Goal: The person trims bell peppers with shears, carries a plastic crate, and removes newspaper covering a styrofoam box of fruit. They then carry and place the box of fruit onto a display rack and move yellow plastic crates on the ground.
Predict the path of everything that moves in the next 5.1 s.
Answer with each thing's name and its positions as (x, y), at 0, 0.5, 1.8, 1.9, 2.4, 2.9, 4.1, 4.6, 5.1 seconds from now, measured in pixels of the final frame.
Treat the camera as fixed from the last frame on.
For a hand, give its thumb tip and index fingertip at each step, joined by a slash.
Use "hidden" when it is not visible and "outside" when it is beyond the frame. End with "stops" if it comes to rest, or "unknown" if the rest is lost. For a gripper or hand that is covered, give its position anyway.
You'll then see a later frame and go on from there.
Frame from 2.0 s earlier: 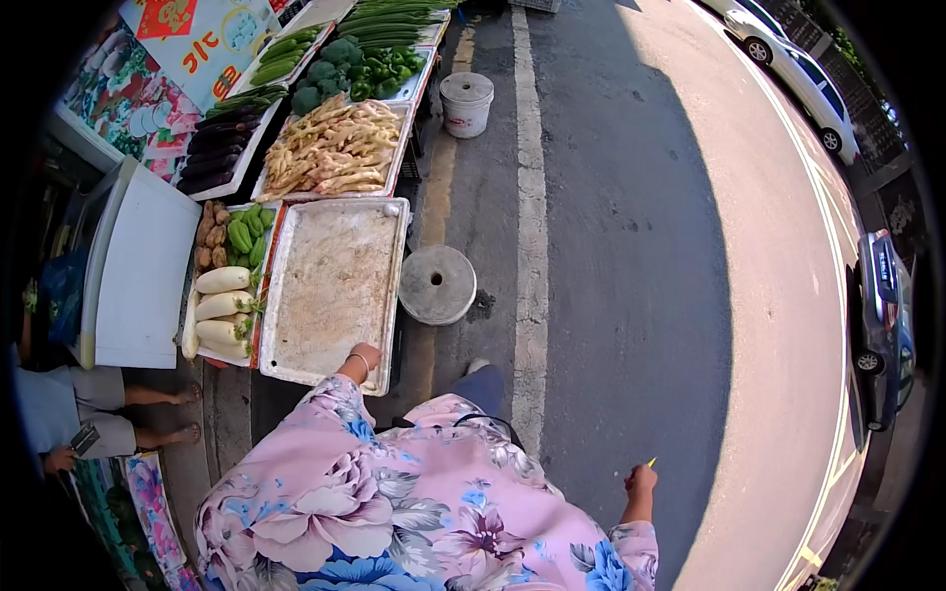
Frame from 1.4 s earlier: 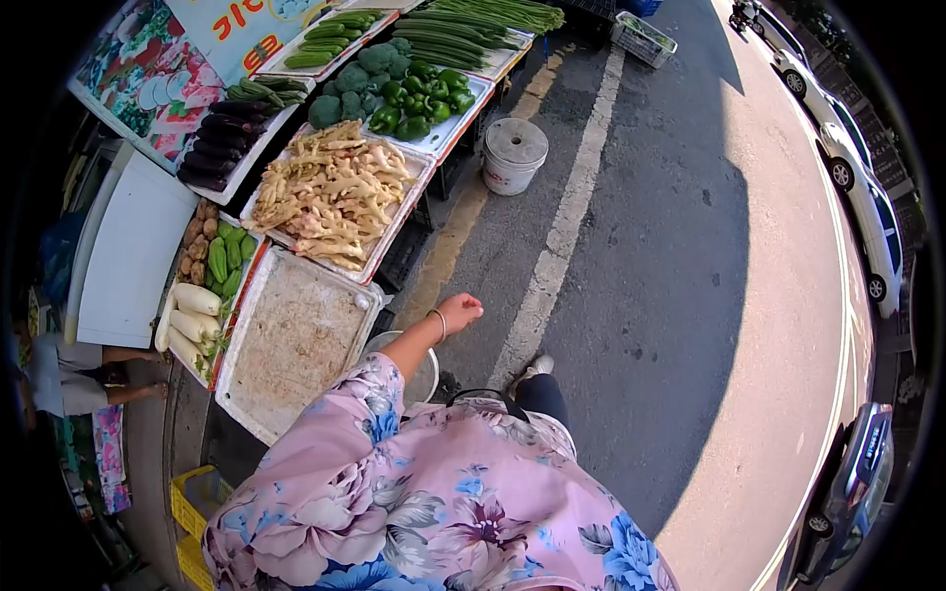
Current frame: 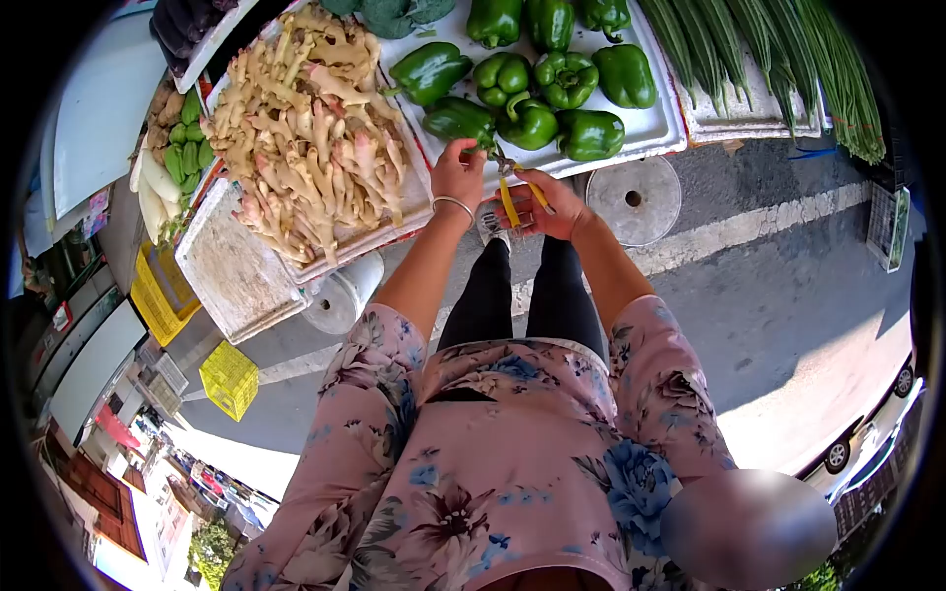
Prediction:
yellow-handled shears: (513, 186) (533, 173) (541, 147) (542, 142) (579, 186) (569, 189) (625, 126) (620, 94) (613, 75)
bunch of green pepper stems: hidden hidden hidden hidden (524, 175) hidden (539, 115) (564, 92) (576, 63)
left hand: (481, 152)/(473, 147) (493, 150)/(486, 150) (541, 104)/(535, 95) (543, 92)/(535, 81) (519, 166)/(521, 163) (558, 147)/(560, 155) (534, 109)/(536, 125) (563, 72)/(567, 79) (552, 55)/(552, 60)
right hand: (521, 172)/(500, 200) (526, 163)/(526, 192) (549, 125)/(518, 145) (552, 129)/(528, 148) (580, 169)/(568, 189) (565, 160)/(560, 185) (642, 124)/(604, 135) (633, 83)/(606, 118) (624, 63)/(596, 96)

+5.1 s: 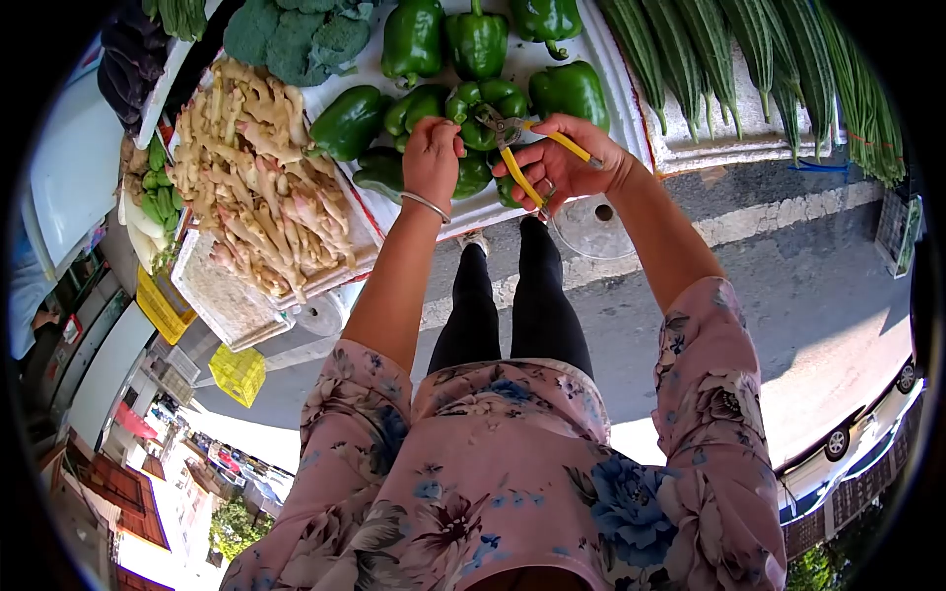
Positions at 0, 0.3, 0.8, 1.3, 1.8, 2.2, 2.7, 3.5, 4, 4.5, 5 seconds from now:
yellow-handled shears: (523, 145) (519, 145) (517, 148) (524, 155) (546, 206) (486, 267) (538, 108) (650, 167) (587, 74) (558, 66) (559, 61)
green bell pepper: (569, 93) (569, 93) (569, 93) (569, 93) (569, 93) (569, 93) (565, 117) (612, 150) (624, 159) stops
bunch of green pepper stems: (480, 130) (487, 106) (476, 94) (464, 81) (488, 218) (469, 216) (448, 214) (496, 164) (576, 110) (561, 86) (566, 85)
left hand: (452, 124)/(455, 127) (487, 109)/(478, 106) (486, 110)/(478, 101) (472, 89)/(461, 88) (484, 221)/(489, 215) (489, 204)/(508, 212) (436, 197)/(444, 221) (483, 150)/(478, 173) (573, 96)/(570, 107) (549, 73)/(554, 78) (554, 70)/(556, 75)
right hand: (537, 127)/(502, 175) (530, 122)/(495, 169) (528, 121)/(490, 160) (531, 140)/(510, 166) (503, 235)/(521, 193) (510, 265)/(502, 232) (554, 127)/(547, 80) (633, 183)/(646, 148) (604, 96)/(629, 95) (574, 83)/(594, 76) (578, 73)/(593, 68)

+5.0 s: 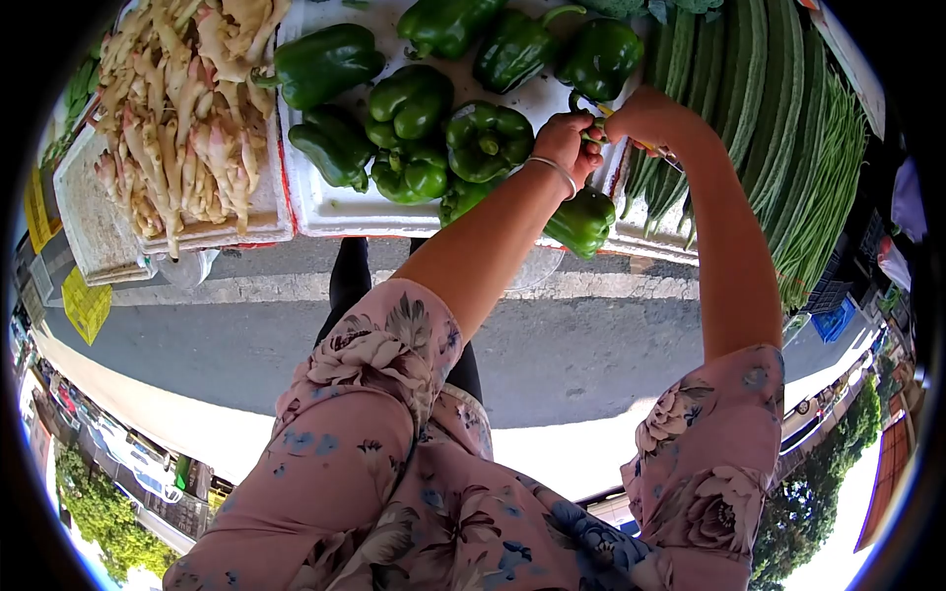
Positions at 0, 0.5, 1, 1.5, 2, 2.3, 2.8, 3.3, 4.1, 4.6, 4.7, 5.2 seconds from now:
yellow-handled shears: (606, 112) (666, 180) (602, 25) (580, 34) (522, 71) (516, 72) (489, 121) (456, 84) (444, 73) (445, 82) (446, 87) (256, 207)
bunch of green pepper stems: (593, 136) (563, 179) (369, 4) outside (551, 2) outside (288, 108) hidden hidden hidden hidden (211, 138)
left hand: (590, 116)/(589, 122) (557, 175)/(569, 178) outside outside (555, 13)/outside outside (269, 55)/(284, 81) (387, 78)/(365, 80) (382, 61)/(383, 69) (375, 67)/(378, 74) (381, 64)/(380, 70) (199, 121)/(214, 119)
right hand: (619, 135)/(634, 139) (679, 178)/(630, 175) (651, 35)/outside (596, 30)/(539, 7) (522, 53)/(489, 58) (507, 46)/(479, 53) (468, 119)/(468, 133) (411, 92)/(449, 86) (405, 80)/(445, 84) (410, 95)/(435, 97) (412, 92)/(433, 95) (238, 203)/(253, 226)

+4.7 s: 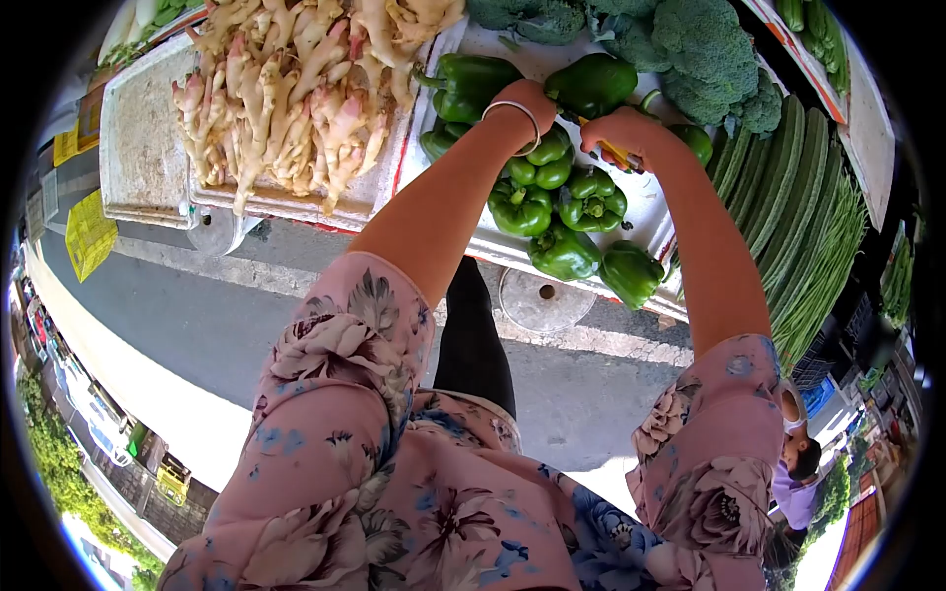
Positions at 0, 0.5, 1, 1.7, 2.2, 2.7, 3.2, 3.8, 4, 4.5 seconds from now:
yellow-handled shears: (610, 149) (468, 181) (394, 142) (416, 307) (439, 385) (453, 428) (496, 431) (539, 432) (554, 434) (536, 411)
bunch of green pepper stems: hidden (390, 97) (404, 57) (312, 168) (284, 336) (240, 350) (256, 459) (326, 579) (333, 571) (349, 566)
left hand: (548, 105)/(539, 108) (388, 76)/(399, 82) (404, 64)/(403, 67) (314, 147)/(319, 158) (288, 321)/(291, 334) (247, 330)/(252, 343) (260, 440)/(266, 456) (314, 572)/(324, 578) (324, 561)/(332, 569) (337, 558)/(345, 563)
right hand: (587, 143)/(595, 149) (461, 169)/(442, 195) (385, 116)/(373, 138) (402, 308)/(413, 298) (431, 383)/(438, 382) (447, 419)/(445, 420) (476, 435)/(476, 424) (534, 419)/(536, 415) (541, 426)/(547, 424) (518, 409)/(526, 402)

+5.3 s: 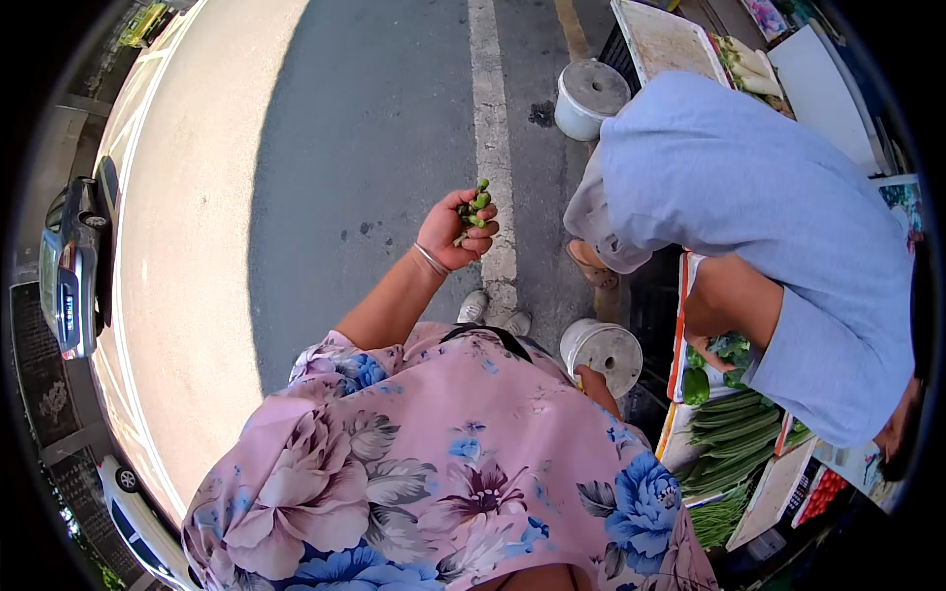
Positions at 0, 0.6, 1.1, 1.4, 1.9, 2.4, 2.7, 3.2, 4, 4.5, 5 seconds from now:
yellow-handled shears: (578, 380) (540, 257) (538, 101) (573, 95) (592, 18) outside (653, 2) (723, 16) (795, 44) (813, 42) (843, 76)
bunch of green pepper stems: (473, 213) (348, 161) (393, 47) outside hidden hidden hidden hidden hidden hidden hidden
left hand: (475, 193)/(477, 204) (343, 153)/(349, 150) (391, 43)/(393, 42) outside outside outside outside outside outside outside (814, 39)/(812, 39)
right hand: (577, 369)/(578, 378) (529, 258)/(540, 268) (525, 95)/(530, 110) (563, 88)/(571, 101) (588, 9)/(590, 21) outside outside/(653, 4) (712, 5)/(710, 10) (795, 41)/(794, 44) (814, 40)/(812, 43) (844, 74)/(841, 77)

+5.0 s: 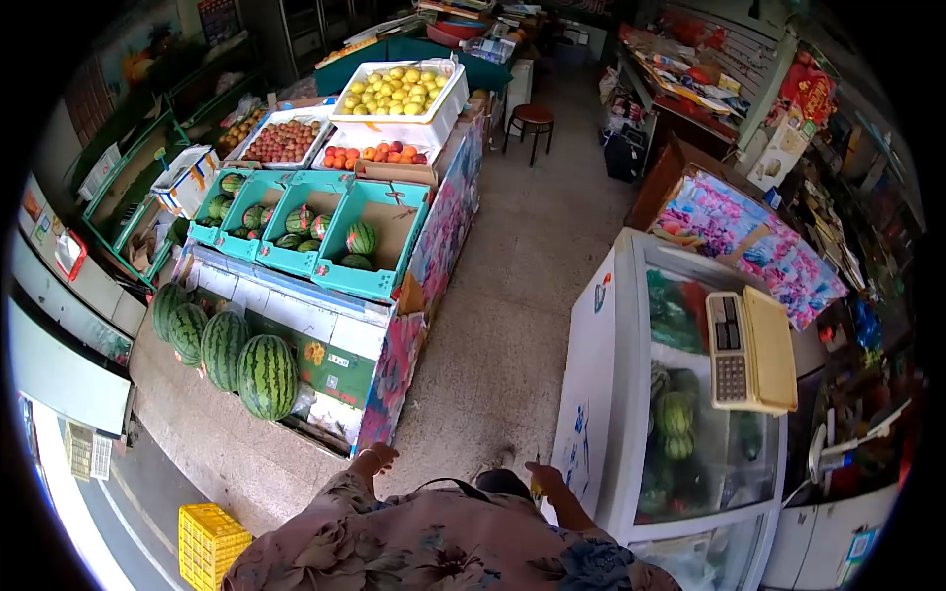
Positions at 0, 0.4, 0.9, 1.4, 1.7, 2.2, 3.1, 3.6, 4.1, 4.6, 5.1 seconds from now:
yellow-handled shears: (535, 482) (566, 293) (611, 196) (673, 149) hidden hidden hidden hidden hidden hidden hidden
left hand: (399, 453)/(400, 459) (419, 377)/(419, 383) (457, 210)/(458, 214) (464, 246)/(464, 253) (516, 220)/(517, 225) (531, 274)/(529, 281) (583, 369)/(582, 369) (479, 479)/(478, 485) (444, 575)/(449, 574) outside outside
right hand: (527, 465)/(530, 478) (579, 281)/(557, 294) (630, 194)/(610, 193) (668, 159)/(659, 161) (652, 169)/(648, 175) (547, 150)/(541, 153) (486, 324)/(480, 336) (322, 447)/(322, 454) (258, 533)/(266, 537) unknown

